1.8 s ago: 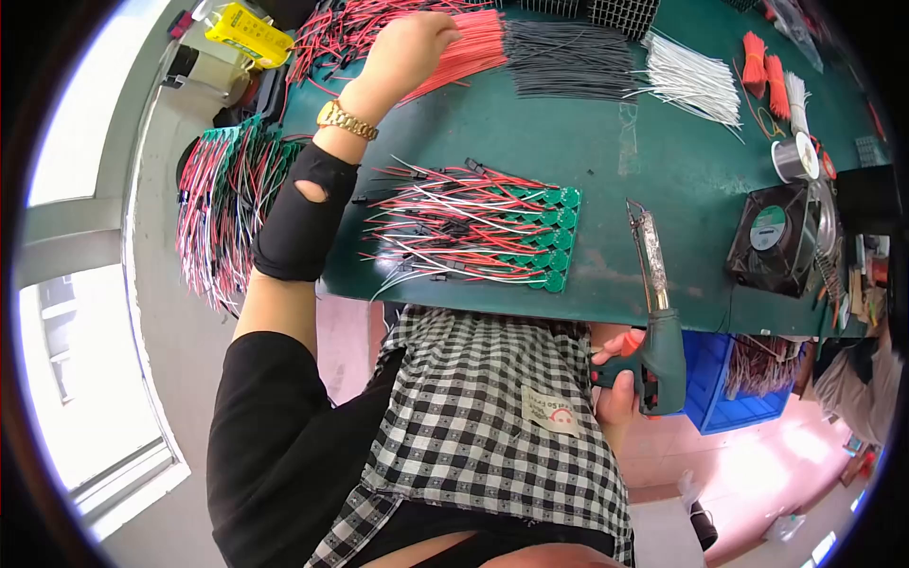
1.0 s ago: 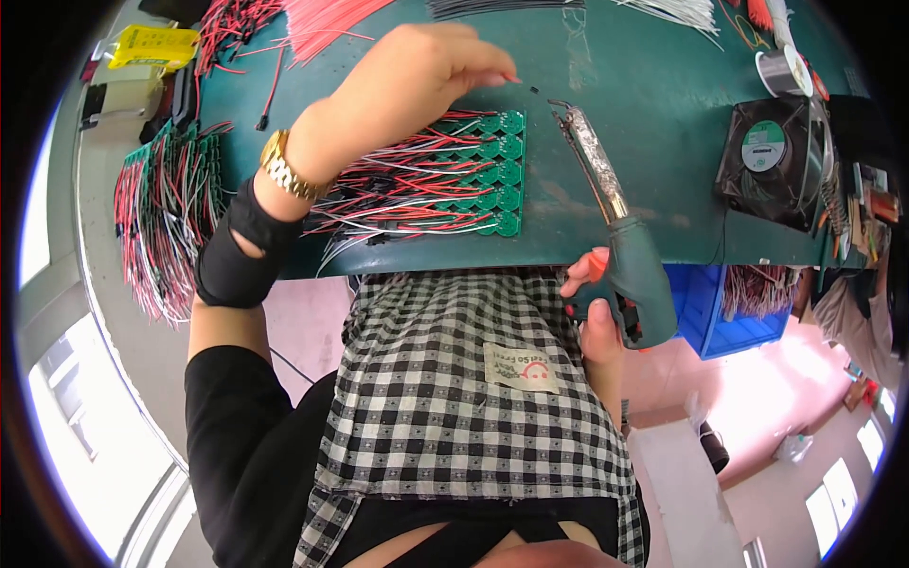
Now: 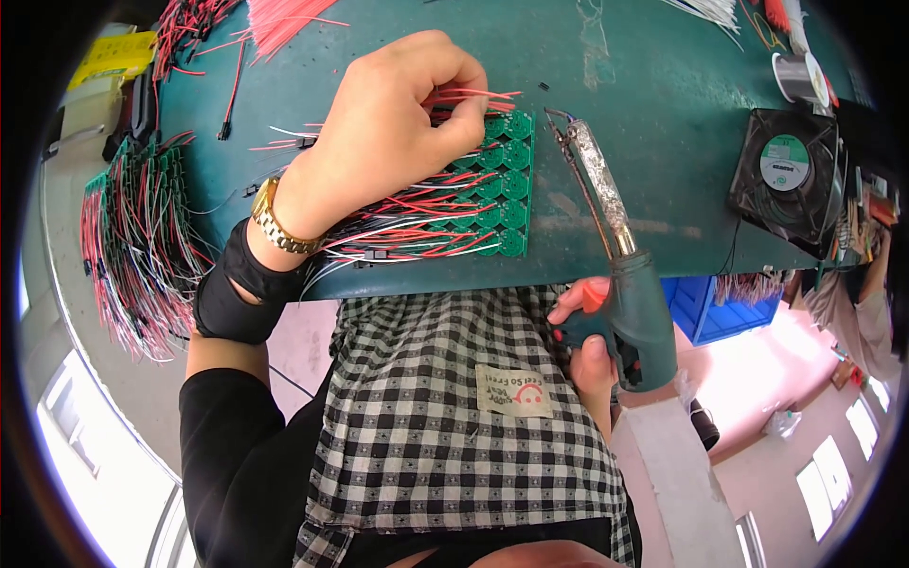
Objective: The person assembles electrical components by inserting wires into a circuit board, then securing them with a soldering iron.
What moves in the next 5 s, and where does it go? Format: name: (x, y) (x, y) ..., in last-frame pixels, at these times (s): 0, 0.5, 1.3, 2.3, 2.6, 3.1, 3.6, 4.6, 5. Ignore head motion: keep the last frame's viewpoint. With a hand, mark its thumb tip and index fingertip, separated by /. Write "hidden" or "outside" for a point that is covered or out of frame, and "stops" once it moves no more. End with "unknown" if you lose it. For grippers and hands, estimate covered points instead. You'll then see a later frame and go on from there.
green soldering gun: (629, 261) (617, 265) (639, 271) (646, 291) (623, 289) (597, 282) (631, 302) (596, 307) (610, 310)
small bunch of red wires: (463, 97) (462, 102) (469, 105) (442, 114) (450, 141) (451, 149) (453, 149) (461, 180) (463, 180)
left hand: (472, 101)/(469, 92) (472, 114)/(465, 103) (473, 116)/(467, 107) (427, 100)/(424, 91) (457, 137)/(453, 133) (456, 146)/(452, 143) (458, 154)/(454, 141) (464, 180)/(456, 172) (464, 178)/(453, 170)
right hand: (591, 344)/(589, 280) (575, 348)/(574, 283) (583, 350)/(593, 284) (590, 368)/(601, 297) (576, 371)/(580, 305) (558, 361)/(557, 314) (573, 383)/(588, 312) (561, 381)/(562, 328) (561, 386)/(571, 329)

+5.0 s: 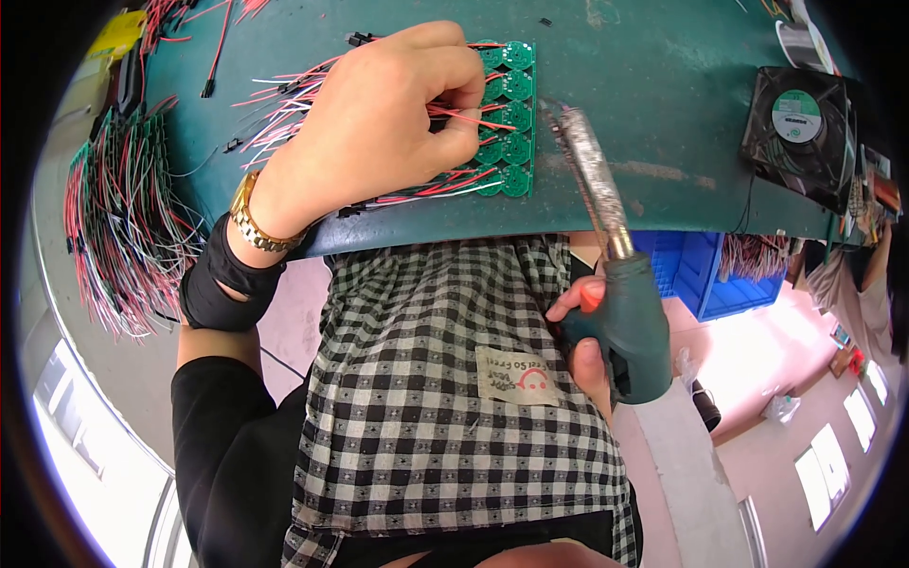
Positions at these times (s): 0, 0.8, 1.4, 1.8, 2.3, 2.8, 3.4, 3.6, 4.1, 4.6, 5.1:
green soldering gun: (626, 263) (626, 280) (601, 277) (650, 282) (661, 270) (644, 279) (607, 268) (602, 260) (646, 269) (648, 270) (641, 260)
green circuit board panel with wires: (489, 121) (489, 121) (489, 121) (489, 121) (489, 121) (489, 121) (489, 121) (489, 121) (489, 121) (470, 73) (456, 116)
small bunch of red wires: (459, 116) (462, 144) (468, 143) (474, 136) (477, 51) (490, 121) (473, 119) (472, 120) (474, 119) hidden hidden
left hand: (460, 116)/(447, 106) (469, 132)/(472, 125) (468, 128)/(466, 122) (466, 122)/(468, 115) (453, 73)/(465, 65) (474, 118)/(473, 111) (448, 121)/(443, 115) (441, 118)/(439, 111) (454, 117)/(445, 111) (425, 119)/(429, 115) unknown
right hand: (575, 350)/(584, 286) (600, 343)/(597, 291) (561, 343)/(579, 301) (602, 363)/(601, 290) (610, 352)/(613, 280) (603, 353)/(602, 292) (572, 334)/(588, 290) (573, 329)/(588, 288) (600, 339)/(594, 296) (599, 349)/(594, 291) (603, 330)/(610, 276)

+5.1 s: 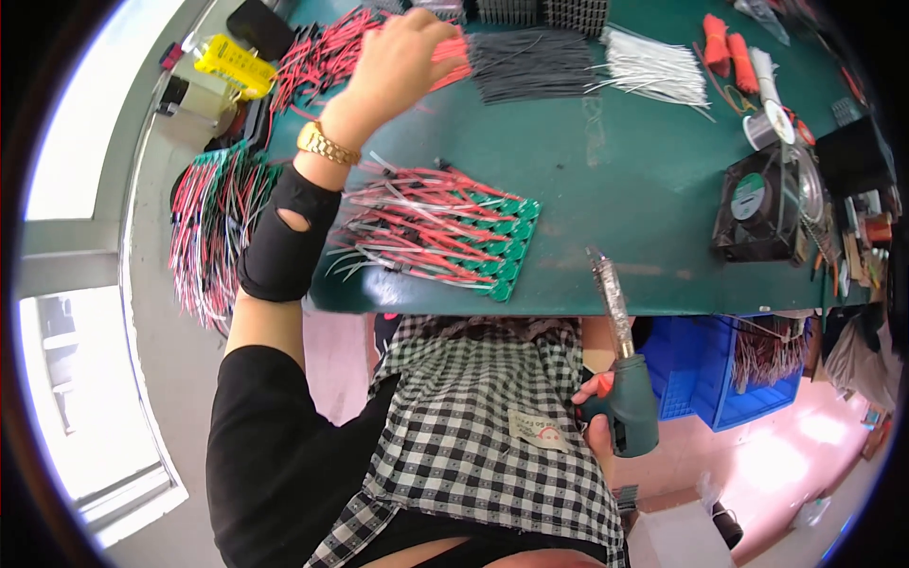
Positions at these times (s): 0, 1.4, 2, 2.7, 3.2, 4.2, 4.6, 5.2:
green soldering gun: (629, 364) (632, 343) (611, 330) (611, 334) (617, 350) (600, 342) (616, 344) (630, 349)
small bunch of black wires: hidden (498, 139) (500, 197) (508, 201) (507, 199) (512, 217) (514, 217) (515, 193)
left hand: (457, 57)/(448, 32) (508, 148)/(507, 141) (510, 215)/(508, 207) (503, 209)/(509, 204) (516, 208)/(511, 201) (515, 229)/(513, 220) (518, 227)/(516, 218) (505, 207)/(502, 199)
right hand: (599, 418)/(606, 378) (593, 403)/(602, 363) (575, 398)/(577, 355) (574, 401)/(575, 360) (577, 422)/(586, 366) (572, 410)/(575, 366) (579, 412)/(584, 366) (596, 417)/(596, 368)

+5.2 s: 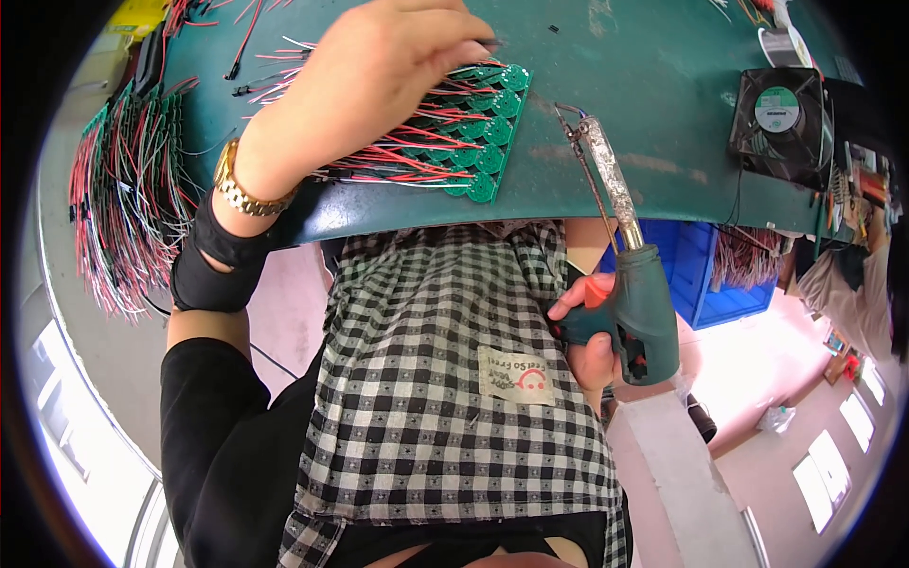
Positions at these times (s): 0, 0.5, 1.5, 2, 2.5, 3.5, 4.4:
green soldering gun: (638, 256) (610, 264) (584, 259) (613, 272) (616, 295) (619, 281) (627, 290)
small bunch of black wires: (483, 44) (458, 115) (462, 122) (464, 124) (454, 138) (460, 137) (458, 160)
left hand: (469, 63)/(464, 52) (460, 120)/(460, 108) (458, 120)/(460, 113) (459, 130)/(459, 118) (450, 142)/(455, 135) (477, 140)/(480, 130) (446, 159)/(457, 145)
right hand: (601, 343)/(592, 275) (573, 343)/(567, 291) (549, 347)/(558, 288) (573, 355)/(573, 288) (559, 337)/(576, 297) (568, 355)/(582, 297) (589, 368)/(579, 307)

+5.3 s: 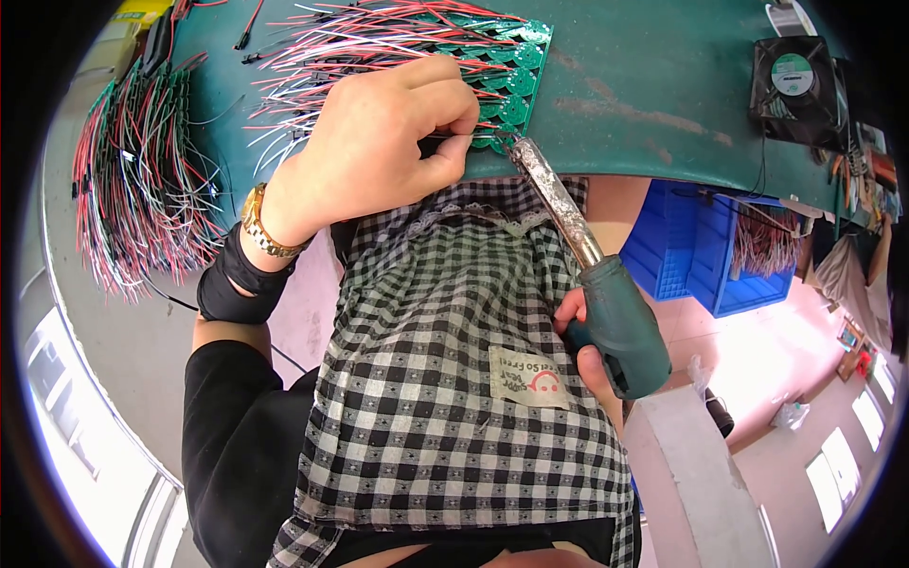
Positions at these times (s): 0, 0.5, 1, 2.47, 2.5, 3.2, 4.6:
green soldering gun: (601, 268) (638, 270) (651, 261) (658, 251) (660, 252) (669, 246) (634, 141)
left hand: (443, 130)/(446, 126) (446, 126)/(453, 123) (462, 148)/(455, 123) unknown
right hand: (565, 354)/(579, 298) (600, 353)/(589, 295) (612, 338)/(600, 287) (611, 320)/(615, 274) (616, 320)/(619, 273) (620, 317)/(627, 260) (607, 251)/(592, 184)

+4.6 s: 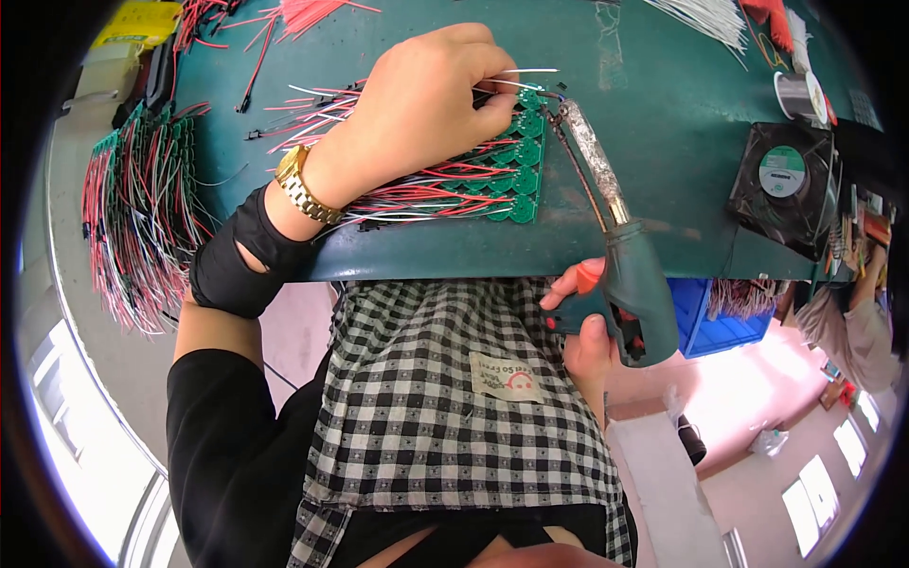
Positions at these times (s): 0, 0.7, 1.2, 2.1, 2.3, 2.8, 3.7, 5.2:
green soldering gun: (623, 231) (617, 229) (649, 257) (626, 265) (608, 260) (601, 267) (641, 284) (592, 273)
small bunch of white wires: (506, 77) (512, 76) (507, 77) (475, 109) (472, 109) (477, 110) (471, 128) (489, 147)
left hand: (500, 96)/(500, 86) (508, 90)/(508, 79) (499, 90)/(499, 80) (481, 119)/(481, 110) (474, 124)/(474, 114) (479, 119)/(479, 111) (486, 139)/(490, 121) (499, 143)/(493, 136)
right hand: (588, 321)/(584, 260) (576, 318)/(579, 264) (605, 337)/(613, 271) (584, 346)/(588, 284) (572, 346)/(570, 286) (550, 348)/(563, 298) (592, 356)/(606, 294) (554, 350)/(554, 310)

